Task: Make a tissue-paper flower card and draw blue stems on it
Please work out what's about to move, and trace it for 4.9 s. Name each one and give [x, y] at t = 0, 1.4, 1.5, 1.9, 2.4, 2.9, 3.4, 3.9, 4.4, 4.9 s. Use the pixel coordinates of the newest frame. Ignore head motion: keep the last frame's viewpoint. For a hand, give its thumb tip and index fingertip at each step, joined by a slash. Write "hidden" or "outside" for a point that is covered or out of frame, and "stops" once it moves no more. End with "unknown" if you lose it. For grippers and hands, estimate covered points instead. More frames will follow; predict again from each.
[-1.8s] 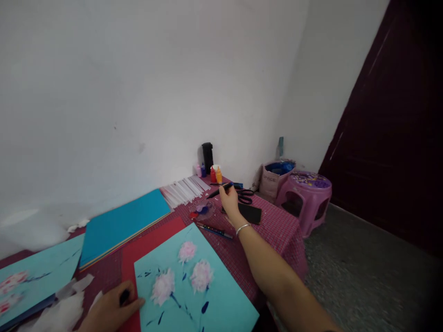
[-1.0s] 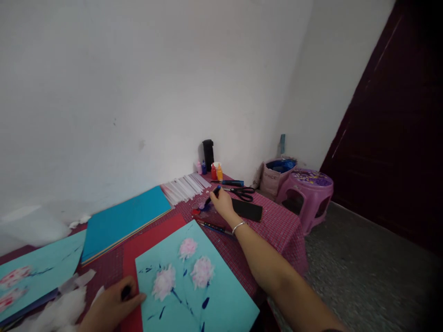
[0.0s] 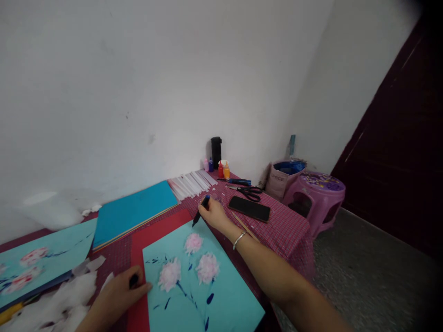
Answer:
black brush pen: [201, 210] [202, 215] [202, 216] [204, 213] [206, 208] [207, 206] [222, 191] [219, 196] [206, 207] [200, 215]
right hand: [200, 207]/[200, 207] [200, 210]/[203, 212] [200, 210]/[202, 212] [204, 207]/[205, 208] [207, 202]/[207, 204] [208, 199]/[209, 201] [223, 188]/[223, 189] [220, 192]/[221, 194] [203, 202]/[205, 204] [197, 210]/[199, 211]

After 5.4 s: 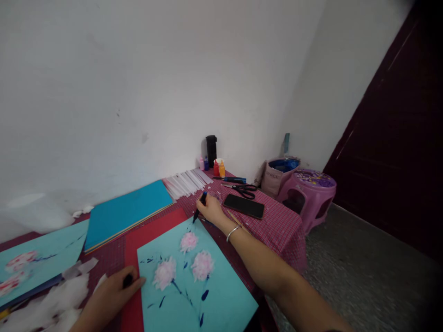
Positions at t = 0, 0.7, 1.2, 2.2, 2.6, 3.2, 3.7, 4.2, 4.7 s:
black brush pen: [199, 207] [198, 211] [198, 212] [195, 213] [212, 190] [200, 204] [200, 197] [198, 210] [196, 211]
left hand: [145, 277]/[130, 286] [144, 278]/[129, 287] [145, 278]/[129, 287] [144, 279]/[130, 287] [142, 276]/[130, 286] [136, 273]/[130, 282] [136, 272]/[130, 281] [140, 283]/[130, 291] [140, 281]/[134, 290]
right hand: [198, 202]/[199, 203] [197, 204]/[199, 206] [196, 204]/[199, 206] [193, 207]/[195, 209] [212, 185]/[210, 186] [200, 202]/[202, 201] [201, 197]/[202, 197] [197, 209]/[196, 210] [196, 210]/[196, 213]

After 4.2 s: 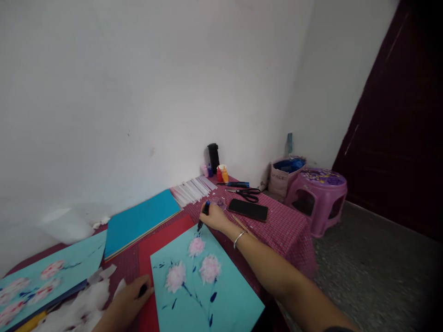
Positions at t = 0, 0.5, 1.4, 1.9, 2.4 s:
black brush pen: [204, 216] [202, 217] [202, 220] [207, 217] [223, 239]
light blue card with three pink tissue flowers: [198, 283] [198, 283] [198, 283] [198, 283] [196, 296]
black pen cap: [143, 290] [144, 289] [147, 287] [126, 286] outside
left hand: [154, 287]/[146, 294] [154, 285]/[149, 294] [155, 284]/[151, 292] [143, 277]/[140, 284] outside/[155, 327]
right hand: [203, 215]/[202, 216] [201, 216]/[202, 219] [200, 216]/[203, 216] [217, 210]/[217, 213] [227, 235]/[226, 234]

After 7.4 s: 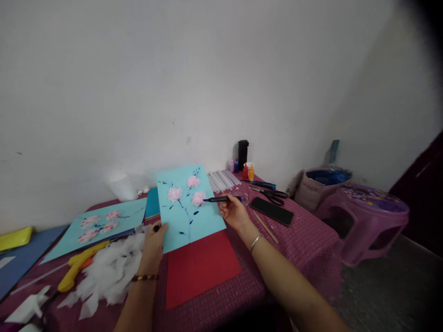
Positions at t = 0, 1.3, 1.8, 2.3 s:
black brush pen: [222, 199] [219, 204] [227, 205] [237, 216]
light blue card with three pink tissue flowers: [187, 206] [198, 236] stops
right hand: [227, 196]/[225, 197] [225, 197]/[221, 201] [227, 195]/[228, 203] [237, 216]/[237, 217]

